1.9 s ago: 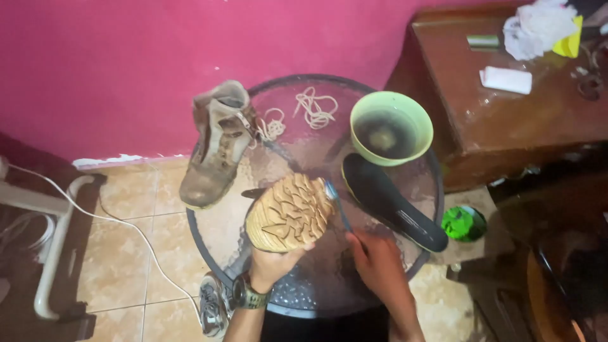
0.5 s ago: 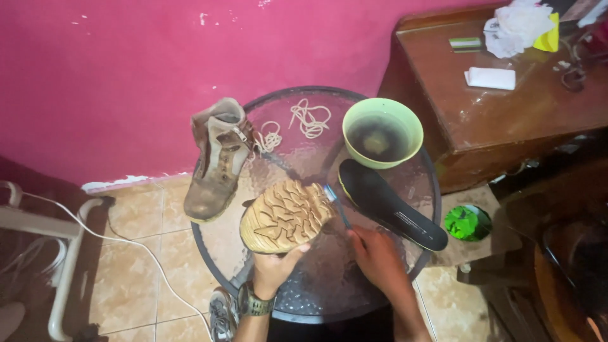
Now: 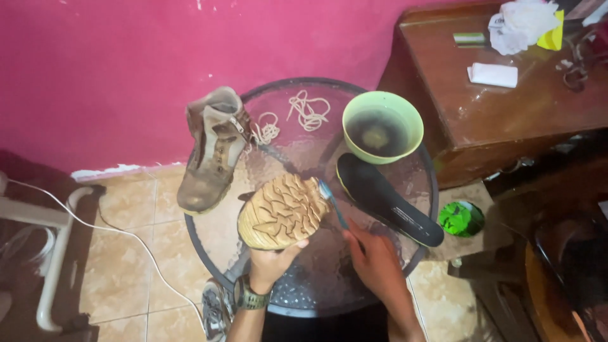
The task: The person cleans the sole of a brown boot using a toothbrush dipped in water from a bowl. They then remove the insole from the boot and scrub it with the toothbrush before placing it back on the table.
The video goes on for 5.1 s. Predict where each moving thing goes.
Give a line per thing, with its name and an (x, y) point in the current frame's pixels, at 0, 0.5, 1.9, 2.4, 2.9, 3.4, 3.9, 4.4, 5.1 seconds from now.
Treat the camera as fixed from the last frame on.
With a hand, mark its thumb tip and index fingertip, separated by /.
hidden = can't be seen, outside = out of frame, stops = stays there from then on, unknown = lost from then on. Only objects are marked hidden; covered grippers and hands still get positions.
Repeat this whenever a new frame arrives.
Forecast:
blue toothbrush: (339, 214) (336, 201) (351, 219) (349, 220) (389, 150) (400, 143) (407, 145) (403, 153) (405, 163)
right hand: (347, 235)/(346, 220) (342, 216)/(336, 201) (359, 236)/(353, 240) (359, 240)/(353, 231) (399, 156)/(394, 148) (409, 166)/(408, 152) (413, 172)/(414, 153) (408, 177)/(412, 157) (409, 184)/(411, 166)

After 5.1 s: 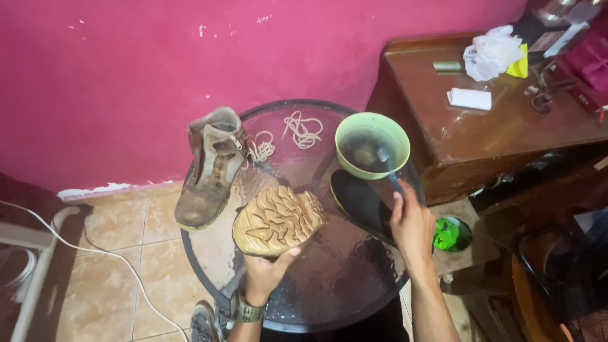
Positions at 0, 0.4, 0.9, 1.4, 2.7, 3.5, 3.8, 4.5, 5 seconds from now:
blue toothbrush: (393, 178) (404, 166) (398, 172) (393, 183) (330, 225) (333, 229) (330, 224) (333, 224) (331, 212)
left hand: (298, 247)/(277, 219) (297, 248)/(274, 220) (297, 248)/(275, 221) (295, 249)/(268, 219) (294, 252)/(281, 234) (299, 250)/(282, 227) (299, 250)/(280, 225) (297, 255)/(278, 229) (295, 254)/(273, 228)
right hand: (398, 196)/(399, 180) (408, 196)/(413, 179) (403, 197)/(404, 180) (401, 207)/(401, 188) (340, 250)/(337, 229) (345, 253)/(341, 235) (339, 246)/(336, 226) (341, 241)/(338, 224) (337, 227)/(333, 214)

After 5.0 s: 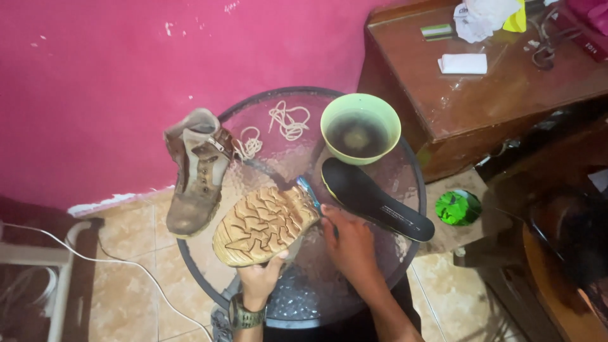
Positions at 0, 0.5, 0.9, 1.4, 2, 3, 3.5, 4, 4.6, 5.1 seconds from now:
blue toothbrush: (318, 206) (323, 206) (328, 214) (331, 226) (336, 246) (308, 220) (295, 212) (294, 216) (321, 254) (317, 245)
left hand: (286, 253)/(261, 229) (281, 252)/(247, 227) (282, 252)/(261, 229) (281, 247)/(252, 222) (281, 247)/(244, 219) (279, 247)/(242, 220) (277, 246)/(243, 219) (273, 246)/(236, 218) (283, 247)/(239, 222) (285, 245)/(255, 221)
right hand: (326, 221)/(321, 208) (332, 224)/(326, 208) (335, 231)/(332, 217) (342, 249)/(337, 231) (346, 271)/(343, 256) (316, 241)/(311, 226) (305, 230)/(299, 215) (307, 234)/(299, 220) (338, 283)/(331, 262) (331, 268)/(324, 247)

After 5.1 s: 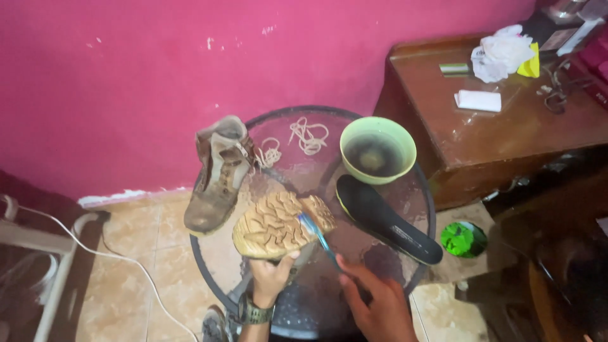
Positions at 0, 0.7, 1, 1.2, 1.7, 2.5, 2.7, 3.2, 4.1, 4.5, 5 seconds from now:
blue toothbrush: (330, 252) (310, 230) (326, 253) (308, 231) (307, 235) (304, 236) (313, 248) (303, 243) (295, 236) (299, 249) (287, 249)
left hand: (296, 250)/(269, 224) (296, 250)/(260, 221) (297, 249)/(255, 223) (295, 249)/(266, 221) (299, 250)/(281, 228) (305, 251)/(291, 231) (300, 249)/(268, 220) (298, 248)/(272, 223) (303, 245)/(284, 227) (310, 252)/(284, 221) (302, 247)/(293, 229)
right hand: (341, 276)/(336, 255) (323, 251)/(315, 239) (342, 279)/(335, 261) (319, 249)/(312, 234) (320, 258)/(313, 241) (318, 259)/(310, 239) (331, 274)/(322, 253) (318, 270)/(308, 248) (308, 258)/(301, 239) (313, 274)/(306, 254) (301, 271)/(293, 252)

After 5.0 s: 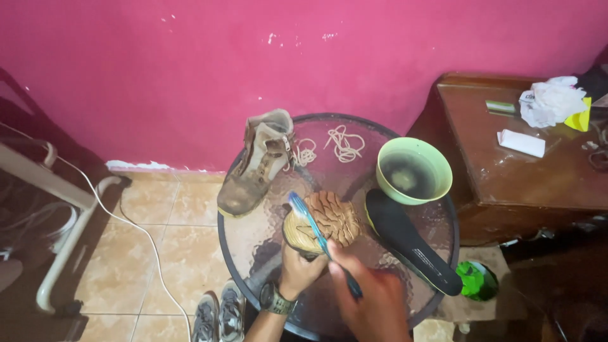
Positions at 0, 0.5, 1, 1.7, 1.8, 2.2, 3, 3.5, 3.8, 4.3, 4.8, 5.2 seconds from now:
blue toothbrush: (324, 244) (326, 249) (318, 259) (325, 233) (330, 235) (341, 250) (347, 259) (346, 257) (344, 258) (361, 279) (366, 286) (364, 280)
left hand: (331, 247)/(324, 228) (334, 250)/(324, 226) (335, 252)/(319, 214) (336, 251)/(320, 221) (333, 253)/(320, 218) (336, 252)/(313, 213) (338, 251)/(309, 209) (334, 248)/(321, 226) (335, 250)/(321, 224) (337, 249)/(304, 210) (340, 248)/(324, 224) (341, 248)/(313, 210)
right hand: (334, 268)/(330, 247) (341, 276)/(335, 252) (345, 285)/(327, 265) (344, 259)/(334, 232) (352, 262)/(339, 237) (365, 279)/(354, 253) (372, 284)/(361, 265) (366, 283)/(362, 263) (362, 285)/(358, 261) (386, 309)/(378, 286) (396, 315)/(384, 294) (397, 307)/(380, 288)

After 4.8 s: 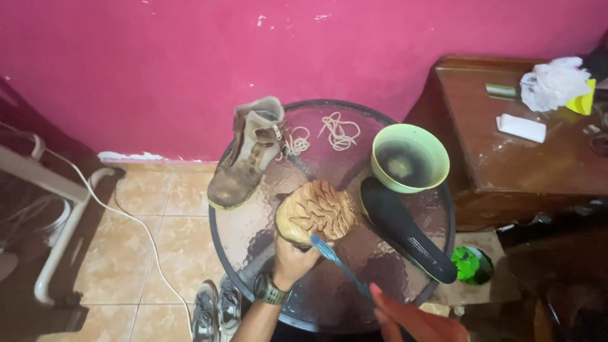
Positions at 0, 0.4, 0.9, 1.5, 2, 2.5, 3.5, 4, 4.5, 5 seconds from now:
blue toothbrush: (356, 280) (354, 274) (346, 277) (367, 270) (360, 273) (372, 278) (377, 280) (374, 262) (386, 264) (378, 261)
left hand: (332, 241)/(316, 216) (333, 241)/(304, 202) (331, 242)/(306, 203) (331, 241)/(310, 208) (332, 244)/(319, 218) (337, 247)/(312, 207) (333, 243)/(310, 206) (335, 242)/(316, 210) (336, 244)/(318, 211) (335, 244)/(312, 207)
right hand: (387, 310)/(375, 290) (388, 301)/(371, 283) (375, 319)/(358, 293) (386, 294)/(382, 275) (378, 301)/(371, 278) (393, 302)/(388, 285) (398, 304)/(390, 282) (390, 285)/(383, 272) (403, 288)/(398, 270) (394, 283)/(386, 264)

